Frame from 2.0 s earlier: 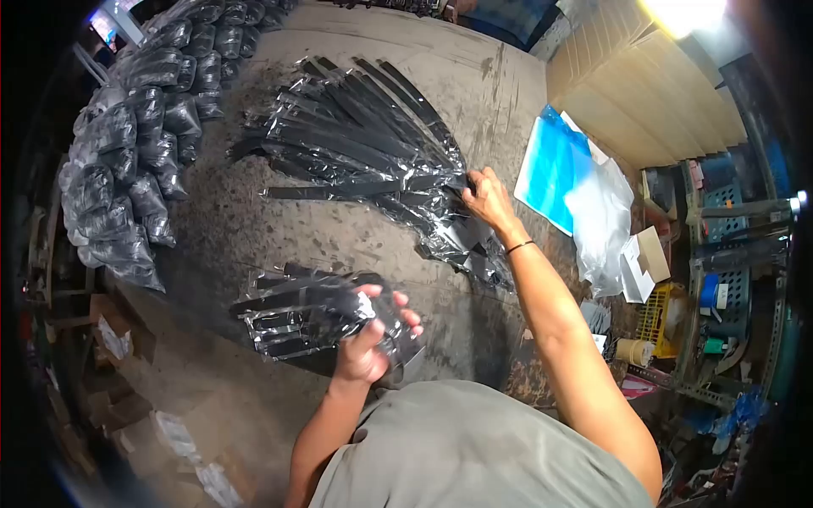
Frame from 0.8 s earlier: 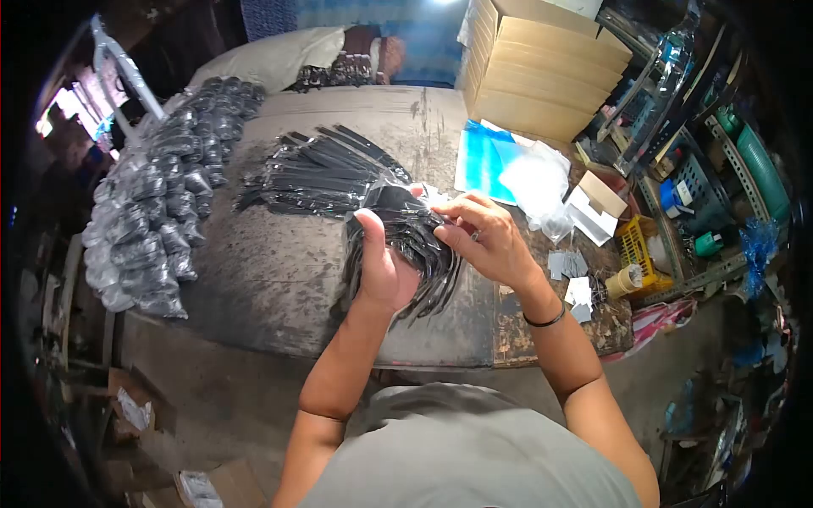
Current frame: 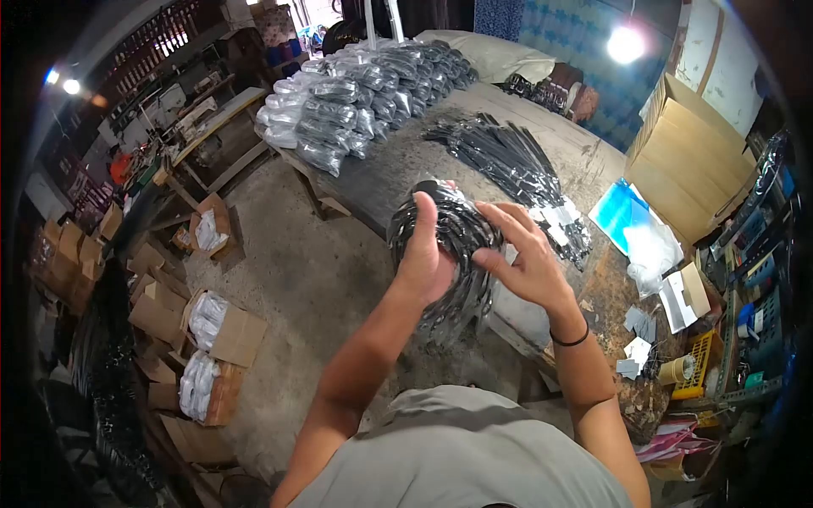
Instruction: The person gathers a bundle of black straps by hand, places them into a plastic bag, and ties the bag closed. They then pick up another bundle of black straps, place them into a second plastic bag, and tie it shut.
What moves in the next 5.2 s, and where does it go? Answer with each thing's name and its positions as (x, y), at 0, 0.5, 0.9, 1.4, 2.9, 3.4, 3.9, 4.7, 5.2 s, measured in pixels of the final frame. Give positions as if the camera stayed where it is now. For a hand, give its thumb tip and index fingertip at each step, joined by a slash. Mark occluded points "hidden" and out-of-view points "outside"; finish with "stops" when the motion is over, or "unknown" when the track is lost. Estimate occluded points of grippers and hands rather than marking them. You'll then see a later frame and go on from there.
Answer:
bundle of black straps: (451, 254) (354, 280) (323, 295) (357, 295) (370, 265) (368, 262) (384, 247) (484, 188) (509, 165)
left hand: (417, 193)/(457, 185) (309, 246)/(359, 218) (312, 280)/(325, 230) (309, 291)/(359, 224) (335, 220)/(369, 200) (307, 215)/(364, 204) (331, 200)/(383, 193) (435, 141)/(474, 143) (475, 120)/(503, 129)
right hand: (481, 256)/(482, 205) (383, 287)/(380, 241) (356, 302)/(355, 263) (391, 280)/(388, 256) (395, 249)/(386, 226) (387, 238)/(386, 220) (399, 225)/(404, 206) (494, 173)/(491, 158) (512, 164)/(517, 144)

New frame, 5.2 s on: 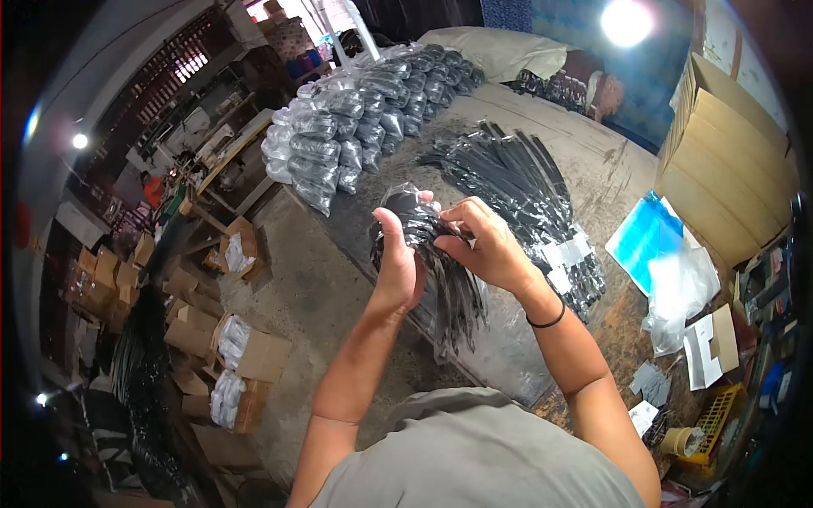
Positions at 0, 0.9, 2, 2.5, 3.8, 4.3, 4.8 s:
bundle of black straps: (429, 254) (500, 182) (581, 235) (578, 238) (568, 228) (559, 209) (524, 175)
left hand: (366, 210)/(427, 199) (515, 203)/(546, 186) (569, 266)/(601, 231) (533, 262)/(586, 212) (530, 236)/(583, 224) (557, 251)/(571, 220) (518, 238)/(559, 194)
right hand: (440, 248)/(448, 218) (527, 178)/(530, 136) (613, 174)/(613, 131) (636, 188)/(618, 146) (612, 168)/(605, 129) (592, 153)/(558, 110) (534, 117)/(482, 86)

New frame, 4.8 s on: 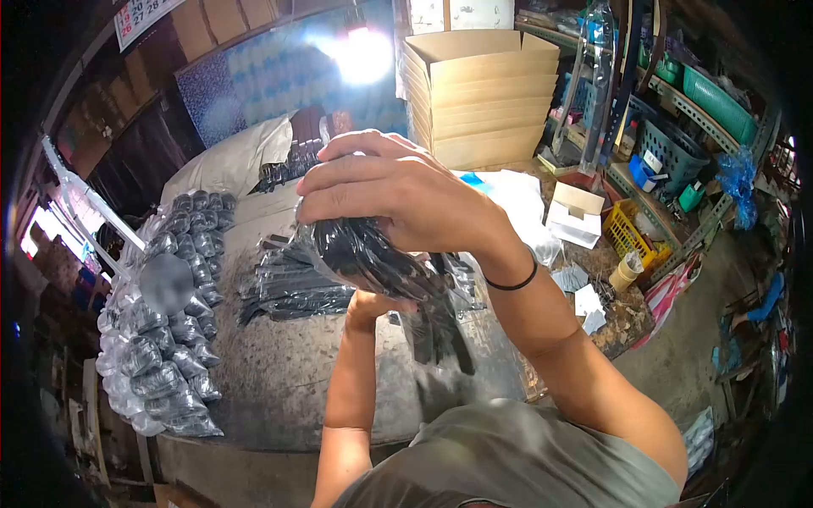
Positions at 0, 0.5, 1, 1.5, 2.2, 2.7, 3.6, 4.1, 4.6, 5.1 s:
bundle of black straps: (387, 269) (380, 261) (390, 259) (402, 261) (412, 256) (407, 275) (348, 292) (307, 267) (406, 311) (481, 304)
left hand: (414, 317)/(411, 254) (415, 313)/(412, 260) (435, 315)/(437, 278) (425, 282)/(430, 257) (442, 279)/(436, 249) (439, 295)/(430, 265) (392, 313)/(372, 286) (384, 311)/(367, 285) (434, 373)/(433, 331) (495, 351)/(480, 327)
right hand: (370, 213)/(311, 220) (373, 207)/(313, 227) (365, 209)/(327, 205) (369, 206)/(324, 165) (444, 249)/(439, 210) (456, 255)/(431, 212) (402, 246)/(376, 220) (470, 308)/(402, 333) (516, 279)/(450, 279) (525, 303)/(484, 298)

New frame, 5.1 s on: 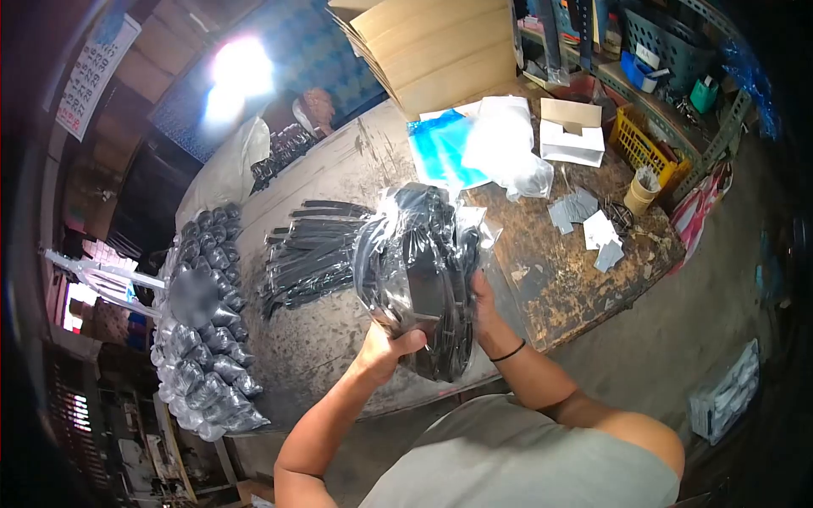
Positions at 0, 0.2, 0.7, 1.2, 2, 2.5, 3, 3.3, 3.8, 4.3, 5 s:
bundle of black straps: (422, 279) (424, 278) (416, 284) (389, 311) (327, 338) (354, 330) (449, 291) (507, 252) (548, 222) (599, 240) (581, 251)
left hand: (425, 339)/(429, 303) (429, 330)/(428, 300) (423, 331)/(389, 293) (374, 341)/(388, 312) (312, 358)/(335, 327) (331, 334)/(361, 318) (444, 287)/(428, 269) (511, 250)/(475, 237) (569, 214)/(521, 197) (556, 190)/(526, 156) (519, 167)/(506, 165)
right hand: (479, 268)/(437, 266) (482, 270)/(441, 265) (473, 263)/(432, 264) (419, 293)/(397, 290) (320, 320)/(335, 279) (353, 337)/(367, 288) (463, 295)/(452, 272) (512, 258)/(498, 248) (551, 239)/(537, 237) (595, 239)/(581, 238) (589, 245)/(569, 242)

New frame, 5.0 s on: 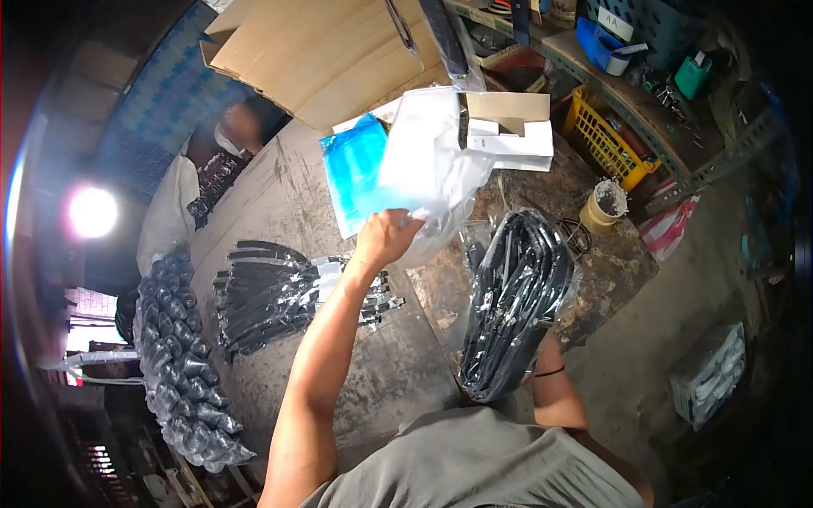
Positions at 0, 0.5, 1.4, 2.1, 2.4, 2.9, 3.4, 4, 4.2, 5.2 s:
bundle of black straps: (513, 302) (494, 321) (472, 280) (444, 279) (430, 309) (328, 399) (351, 395) (334, 397) (314, 403) (333, 381)
clear plastic bag: (434, 184) (472, 223) (464, 252) (470, 320) (435, 344) (372, 353) (373, 350) (343, 319) (372, 322) (306, 314)
left hand: (421, 218)/(408, 213) (441, 234)/(439, 234) (423, 345)/(420, 335) (498, 432)/(503, 428) (471, 418)/(472, 417) (272, 342)/(271, 332) (293, 392)/(284, 361) (315, 361)/(309, 347) (322, 396)/(302, 373) (306, 360)/(303, 340)
right hand: (521, 297)/(501, 287) (514, 332)/(489, 320) (484, 281)/(467, 270) (483, 333)/(467, 323) (463, 336)/(456, 322) (407, 444)/(413, 363) (354, 321)/(342, 298) (340, 393)/(314, 318) (327, 375)/(314, 332) (219, 433)/(154, 365)

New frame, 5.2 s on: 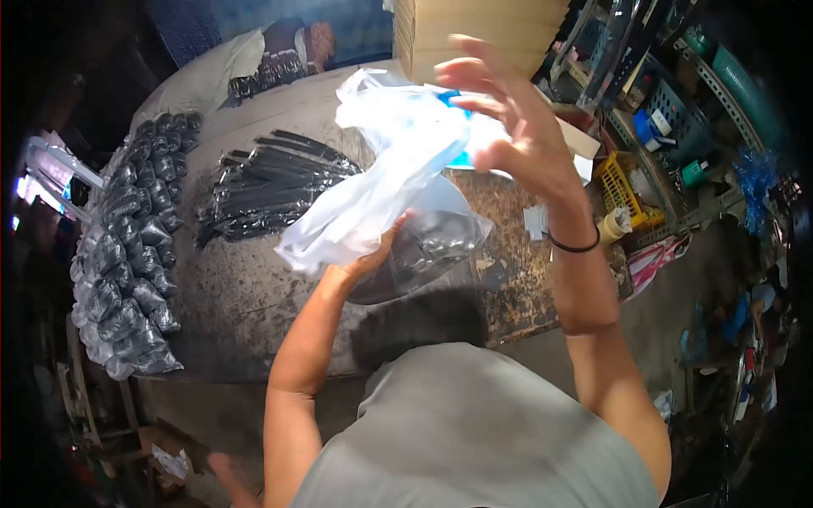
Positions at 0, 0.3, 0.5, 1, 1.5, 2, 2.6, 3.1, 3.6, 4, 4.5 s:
bundle of black straps: (419, 254) (414, 242) (402, 277) (360, 398) (390, 417) (393, 419) (396, 363) (658, 269) (632, 270) (626, 207) (604, 121)
clear plastic bag: (394, 190) (423, 181) (476, 214) (493, 367) (459, 391) (429, 408) (257, 411) (660, 242) (645, 183) (673, 57) (588, 36)
left hand: (405, 219)/(408, 200) (396, 201)/(395, 185) (430, 229)/(439, 182) (452, 398)/(528, 306) (381, 371)/(444, 331) (373, 454)/(363, 403) (383, 423)/(382, 357) (636, 141)/(611, 143) (698, 146)/(653, 134) (742, 111)/(684, 74) outside
right hand: (458, 162)/(457, 48) (460, 216)/(458, 178) (465, 221)/(463, 173) (454, 400)/(410, 390) (426, 405)/(391, 400) (424, 412)/(393, 401) (301, 247)/(256, 237) unknown

